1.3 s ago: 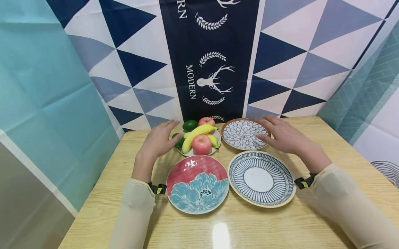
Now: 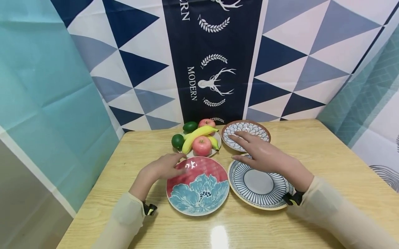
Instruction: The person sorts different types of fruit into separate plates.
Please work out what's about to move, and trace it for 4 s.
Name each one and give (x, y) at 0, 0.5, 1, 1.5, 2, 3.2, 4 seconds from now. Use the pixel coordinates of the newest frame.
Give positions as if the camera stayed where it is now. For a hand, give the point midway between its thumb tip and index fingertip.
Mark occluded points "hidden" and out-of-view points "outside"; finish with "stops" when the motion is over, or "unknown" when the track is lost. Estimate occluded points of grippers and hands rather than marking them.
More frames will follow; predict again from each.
right hand: (238, 148) (235, 147) (224, 138) (214, 130) (205, 137) (201, 150) (201, 151)

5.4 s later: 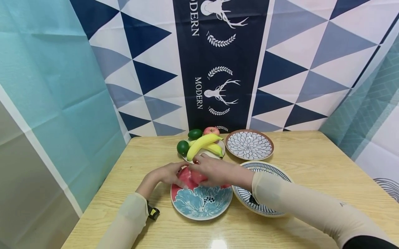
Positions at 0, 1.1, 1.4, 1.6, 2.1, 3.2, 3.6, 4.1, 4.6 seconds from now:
right hand: (200, 177) (198, 176) (196, 168) (197, 158) (202, 143) (210, 128) (209, 129) (209, 131) (211, 135)

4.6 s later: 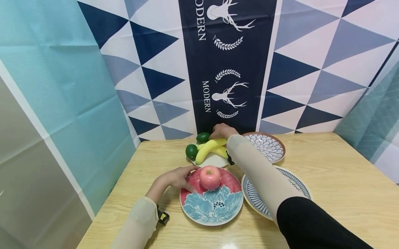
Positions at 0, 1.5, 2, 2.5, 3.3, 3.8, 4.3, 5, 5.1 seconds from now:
red apple: hidden (216, 131) (211, 131) (207, 138) (203, 172) (204, 191) (204, 204) stops
right hand: (219, 138) (216, 131) (210, 132) (206, 141) (201, 174) (202, 195) (203, 210) stops

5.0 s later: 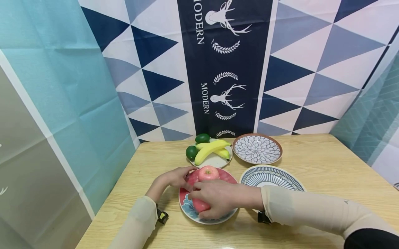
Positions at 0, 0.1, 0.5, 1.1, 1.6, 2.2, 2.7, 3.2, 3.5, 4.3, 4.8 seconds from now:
right hand: (201, 208) (201, 208) (200, 207) (199, 200) (202, 195) (209, 184) (214, 179) (217, 173) (221, 168) (244, 163) (260, 162)

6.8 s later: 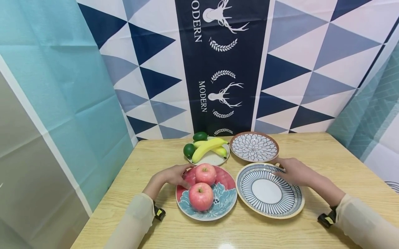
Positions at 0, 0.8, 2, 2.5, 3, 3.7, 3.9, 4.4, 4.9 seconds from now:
left hand: (201, 178) (201, 178) (195, 168) (193, 156) (204, 139) (212, 142) (214, 142) (219, 144) (219, 146)

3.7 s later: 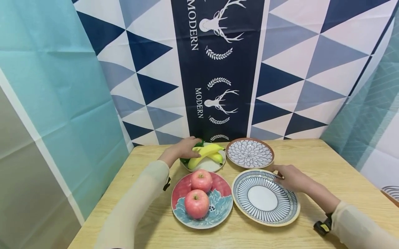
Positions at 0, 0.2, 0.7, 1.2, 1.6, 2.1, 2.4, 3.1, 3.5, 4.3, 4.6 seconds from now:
yellow banana: (203, 151) (203, 151) (206, 151) (206, 151) (207, 152) (209, 152) (213, 152) (234, 163) (251, 176) (267, 199) (268, 202)
left hand: (208, 148) (210, 148) (215, 150) (215, 151) (217, 153) (219, 153) (222, 153) (247, 164) (262, 179) (276, 203) (277, 206)

